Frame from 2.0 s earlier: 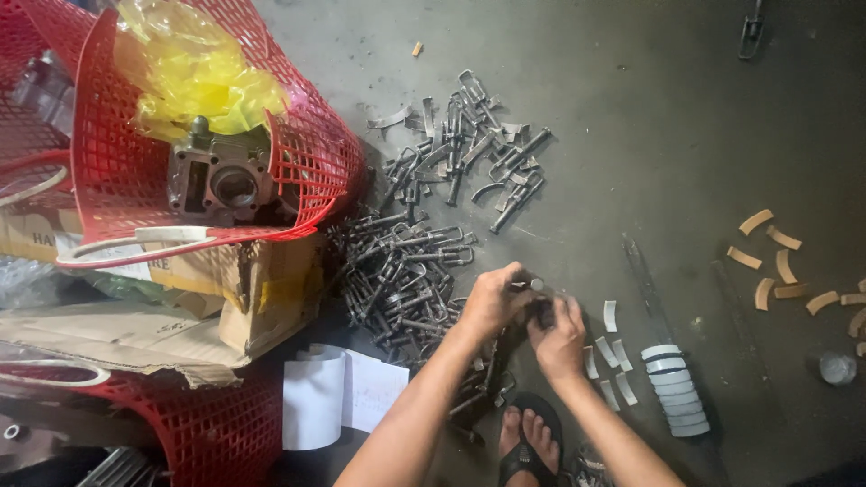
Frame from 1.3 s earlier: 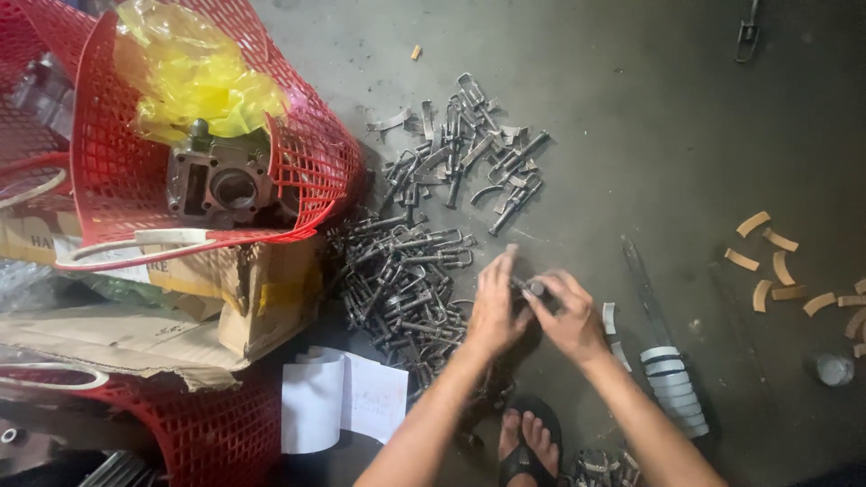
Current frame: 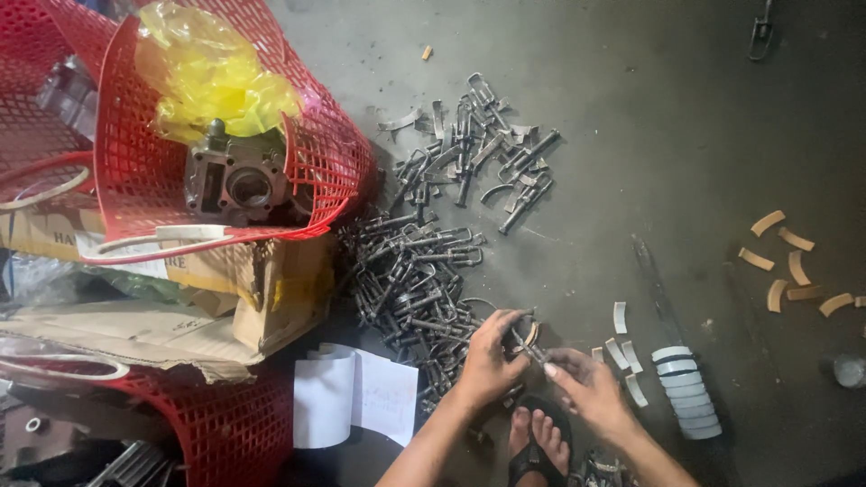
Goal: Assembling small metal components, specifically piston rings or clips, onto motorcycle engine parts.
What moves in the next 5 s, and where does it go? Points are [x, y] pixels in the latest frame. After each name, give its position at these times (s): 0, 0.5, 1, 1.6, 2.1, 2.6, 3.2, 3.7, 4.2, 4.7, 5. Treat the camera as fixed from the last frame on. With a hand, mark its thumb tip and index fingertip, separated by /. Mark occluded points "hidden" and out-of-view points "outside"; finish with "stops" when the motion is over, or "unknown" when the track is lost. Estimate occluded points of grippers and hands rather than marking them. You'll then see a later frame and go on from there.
curved clutch shoe with bolt clamp: [529, 345] [538, 359] [537, 367] [539, 374] [538, 375] [537, 370] [534, 361] [525, 349] stops
left hand: [526, 353]/[522, 312] [531, 371]/[539, 326] [529, 385]/[546, 334] [524, 389]/[545, 338] [531, 384]/[541, 341] [532, 379]/[539, 337] [521, 372]/[530, 327] [510, 360]/[513, 311] stops
right hand: [551, 372]/[547, 361] [543, 363]/[549, 358] [556, 363]/[550, 366] [552, 371]/[549, 373] [549, 376]/[549, 372] [547, 372]/[550, 373] [558, 403]/[574, 392] [561, 393]/[570, 379] [559, 385]/[566, 377] [562, 381]/[567, 376] [565, 380]/[568, 375]

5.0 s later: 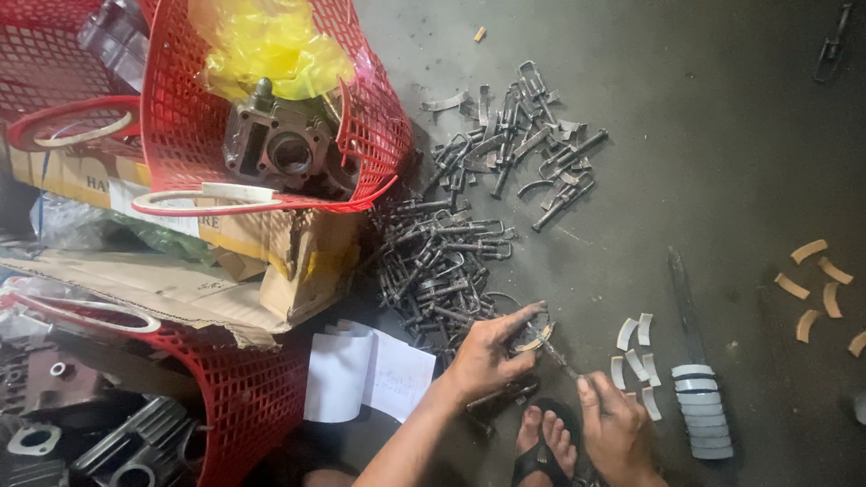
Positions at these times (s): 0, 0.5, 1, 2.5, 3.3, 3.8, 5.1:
curved clutch shoe with bolt clamp: [543, 344] [540, 348] [542, 357] [543, 371] stops
left hand: [531, 353]/[538, 305] [535, 363]/[537, 316] [532, 373]/[535, 325] [530, 383]/[548, 335] [536, 388]/[543, 338] stops
right hand: [585, 382]/[587, 378] [589, 381]/[578, 387] [583, 407]/[582, 391] [576, 425]/[582, 408] [591, 412]/[592, 410] [582, 425]/[590, 405] [585, 416]/[574, 442]

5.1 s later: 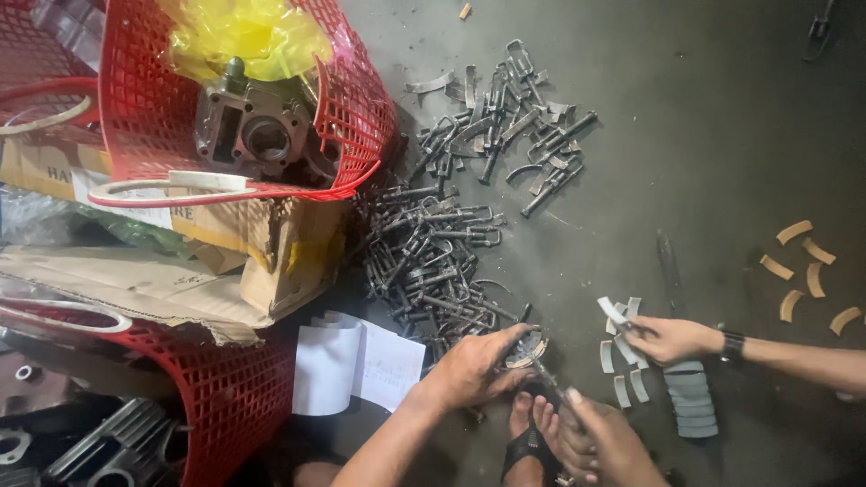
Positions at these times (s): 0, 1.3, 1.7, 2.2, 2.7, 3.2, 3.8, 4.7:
curved clutch shoe with bolt clamp: [533, 358] [534, 363] [530, 360] [528, 359] [527, 360] [524, 363] [526, 361] [539, 336]
left hand: [529, 376]/[528, 325] [524, 377]/[531, 328] [521, 376]/[528, 329] [521, 374]/[528, 328] [519, 373]/[526, 327] [516, 366]/[524, 323] [528, 348]/[529, 299] [516, 342]/[510, 338]
right hand: [574, 403]/[563, 429] [566, 355]/[554, 349] [546, 340]/[541, 341] [544, 340]/[538, 341] [553, 338]/[538, 343] [553, 389]/[543, 379] [550, 402]/[559, 379] [551, 370]/[560, 358]

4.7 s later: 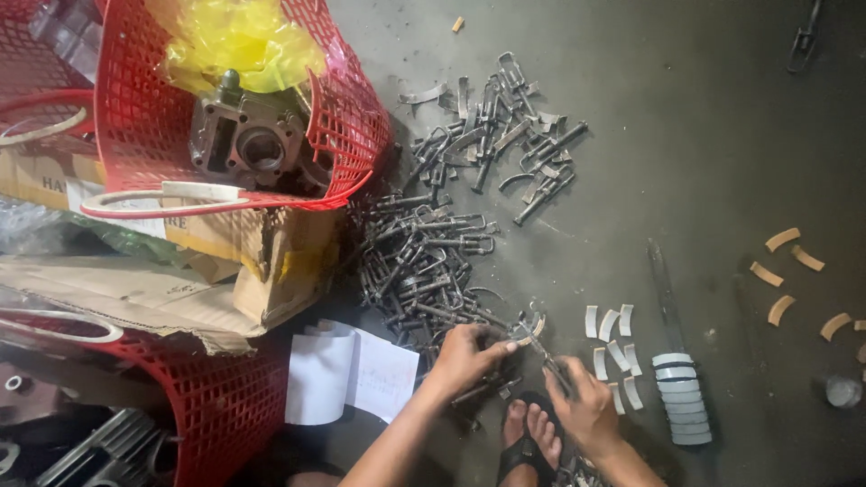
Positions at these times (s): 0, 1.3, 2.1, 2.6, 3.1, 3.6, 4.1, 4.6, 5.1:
curved clutch shoe with bolt clamp: [536, 341] [537, 339] [522, 359] [519, 357] [529, 363] [528, 363] [528, 361] [528, 360] [522, 364]
left hand: [513, 347]/[507, 343] [517, 339]/[507, 325] [511, 373]/[520, 325] [509, 379]/[519, 319] [494, 368]/[493, 342] [497, 366]/[492, 343] [495, 364]/[491, 343] [495, 364]/[490, 341] [512, 381]/[518, 327]
right hand: [548, 375]/[557, 363] [547, 362]/[558, 351] [558, 382]/[550, 401] [559, 377]/[545, 398] [572, 383]/[543, 404] [571, 391]/[544, 404] [568, 387]/[544, 404] [566, 385]/[545, 405] [555, 384]/[539, 398]

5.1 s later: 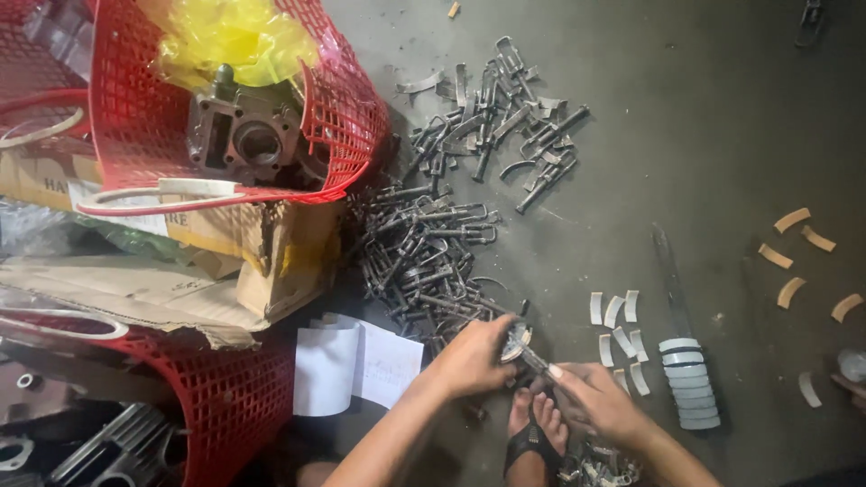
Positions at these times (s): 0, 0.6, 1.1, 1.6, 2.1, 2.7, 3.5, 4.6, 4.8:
curved clutch shoe with bolt clamp: [524, 350] [485, 319] [487, 319] [489, 331] [498, 344] [502, 334] [518, 337] [525, 345] [525, 344]
metal T-handle socket wrench: [522, 310] [515, 318] [566, 358] [558, 339] [553, 361] [568, 355] [587, 359] [599, 371] [596, 370]
left hand: [514, 368]/[518, 314] [480, 332]/[472, 293] [483, 331]/[475, 299] [491, 344]/[493, 326] [497, 359]/[508, 350] [506, 350]/[505, 321] [512, 358]/[514, 305] [525, 378]/[525, 310] [526, 379]/[527, 308]
right hand: [558, 369]/[542, 384] [504, 310]/[523, 306] [589, 315]/[556, 310] [540, 341]/[543, 297] [527, 354]/[550, 332] [569, 336]/[571, 328] [601, 345]/[584, 356] [617, 355]/[588, 366] [613, 357]/[593, 364]

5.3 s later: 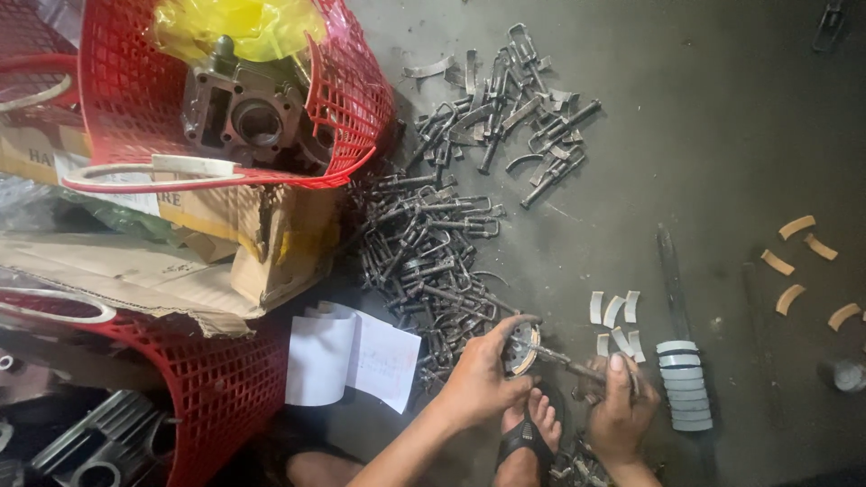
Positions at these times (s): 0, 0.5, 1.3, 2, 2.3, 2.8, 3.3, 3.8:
curved clutch shoe with bolt clamp: [532, 349] [534, 348] [526, 354] [534, 357] [532, 357] [514, 356] [507, 346] [512, 342]
metal T-handle socket wrench: [609, 379] [616, 376] [606, 369] [605, 382] [605, 383] [569, 398] stops
left hand: [532, 380]/[534, 321] [543, 376]/[534, 323] [528, 373]/[531, 348] [531, 368]/[536, 335] [528, 367]/[534, 337] [508, 352]/[513, 282] [519, 355]/[499, 269] [519, 335]/[504, 261]
right hand: [622, 359]/[596, 366] [629, 356]/[601, 372] [612, 349]/[603, 353] [602, 367]/[604, 356] [601, 368]/[596, 365] [554, 397]/[546, 393] [560, 407]/[561, 379] [560, 404]/[562, 374]

